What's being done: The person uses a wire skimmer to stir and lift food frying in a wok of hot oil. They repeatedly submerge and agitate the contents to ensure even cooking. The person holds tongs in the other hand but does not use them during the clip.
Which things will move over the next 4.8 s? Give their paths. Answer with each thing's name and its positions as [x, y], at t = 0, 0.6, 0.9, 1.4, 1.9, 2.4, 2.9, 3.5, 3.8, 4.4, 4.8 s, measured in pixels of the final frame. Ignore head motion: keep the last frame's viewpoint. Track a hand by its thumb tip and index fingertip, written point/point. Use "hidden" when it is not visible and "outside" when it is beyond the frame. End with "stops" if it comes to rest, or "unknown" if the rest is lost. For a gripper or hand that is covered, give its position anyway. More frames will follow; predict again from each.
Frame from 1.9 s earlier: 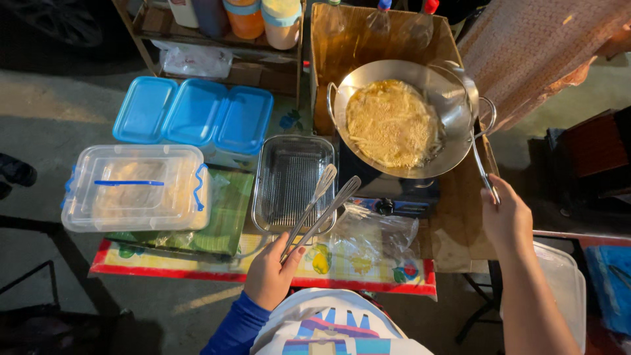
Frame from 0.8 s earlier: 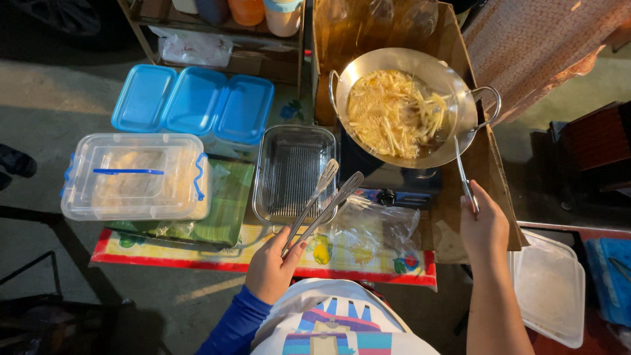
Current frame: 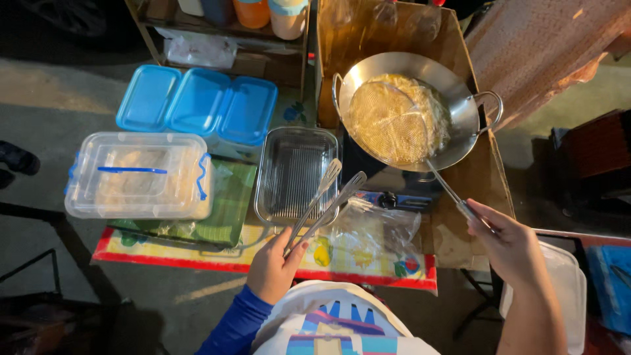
wire skimmer with metal handle: [402, 130] [403, 108] [414, 107] [433, 95] [408, 124] [457, 121] [461, 124] [457, 127] [449, 130] [403, 135] [398, 117]
right hand: [473, 219]/[472, 200] [446, 197]/[451, 180] [446, 192]/[451, 176] [457, 168]/[461, 150] [459, 192]/[451, 174] [464, 228]/[476, 210] [458, 243]/[469, 224] [455, 243]/[465, 224] [452, 244]/[461, 225] [476, 225]/[478, 206] [436, 193]/[440, 178]

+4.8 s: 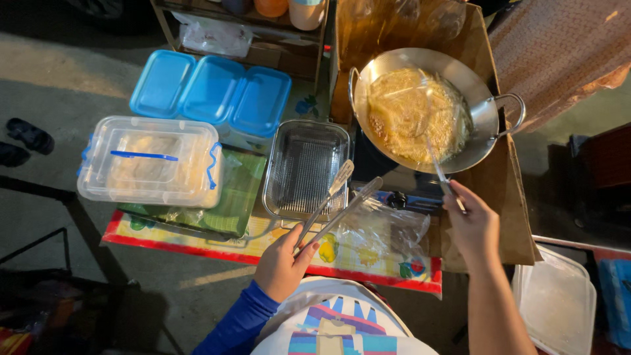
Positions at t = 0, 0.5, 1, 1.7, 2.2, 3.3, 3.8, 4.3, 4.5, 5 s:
wire skimmer with metal handle: [414, 116] [469, 136] [463, 148] [477, 90] [467, 100] [483, 84] [469, 107] [484, 139] [483, 147] [455, 135]
right hand: [447, 197]/[453, 182] [586, 200]/[579, 184] [581, 162]/[567, 146] [578, 139]/[575, 129] [518, 158]/[523, 144] [527, 162]/[533, 152] [510, 197]/[516, 182] [601, 184]/[591, 171] [592, 168]/[580, 151] [546, 144]/[532, 125]

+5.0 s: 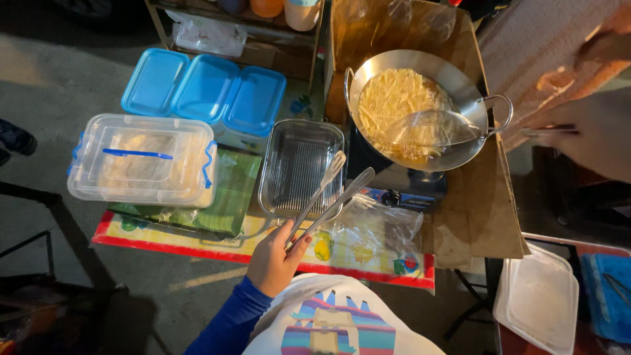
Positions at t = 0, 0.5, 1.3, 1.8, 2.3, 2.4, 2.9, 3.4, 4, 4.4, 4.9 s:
wire skimmer with metal handle: [446, 133] [434, 114] [444, 99] [454, 85] [441, 114] [444, 113] [455, 111] [454, 108] [447, 137] [444, 126] [436, 148]
metal tongs: [327, 198] [322, 201] [342, 205] [364, 205] [372, 215] [369, 214] [356, 198] [329, 197] [296, 206] stops
left hand: [309, 238]/[299, 225] [303, 243]/[292, 231] [330, 251]/[314, 233] [359, 250]/[335, 234] [371, 259]/[350, 249] [369, 258]/[346, 244] [347, 241]/[327, 225] [312, 238]/[297, 220] [271, 244]/[259, 221] [270, 247]/[261, 227] [268, 245]/[262, 227]
right hand: [532, 140]/[518, 123] [529, 121]/[523, 102] [507, 147]/[506, 136] [513, 151]/[514, 139] [500, 158]/[492, 153] [502, 161]/[493, 156] [494, 186]/[497, 172] [482, 199]/[490, 183] [450, 231]/[463, 217] [479, 225]/[485, 205] [563, 204]/[545, 184]

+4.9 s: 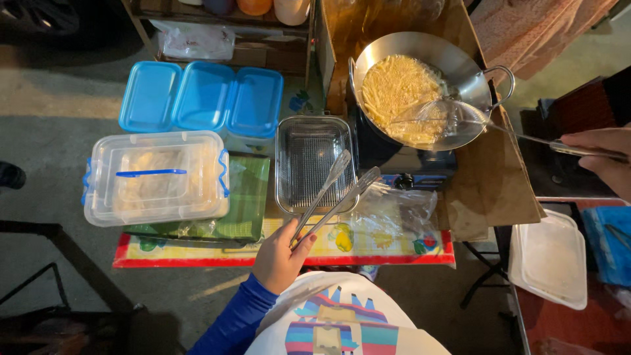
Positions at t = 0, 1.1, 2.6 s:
wire skimmer with metal handle: [456, 122] [451, 76] [458, 96]
metal tongs: [332, 197] [373, 184] [372, 173]
left hand: [313, 237]/[303, 221] [367, 227]/[348, 212] [367, 215]/[344, 200]
right hand: [589, 159]/[569, 143] [519, 122]/[514, 105] [493, 161]/[489, 152]

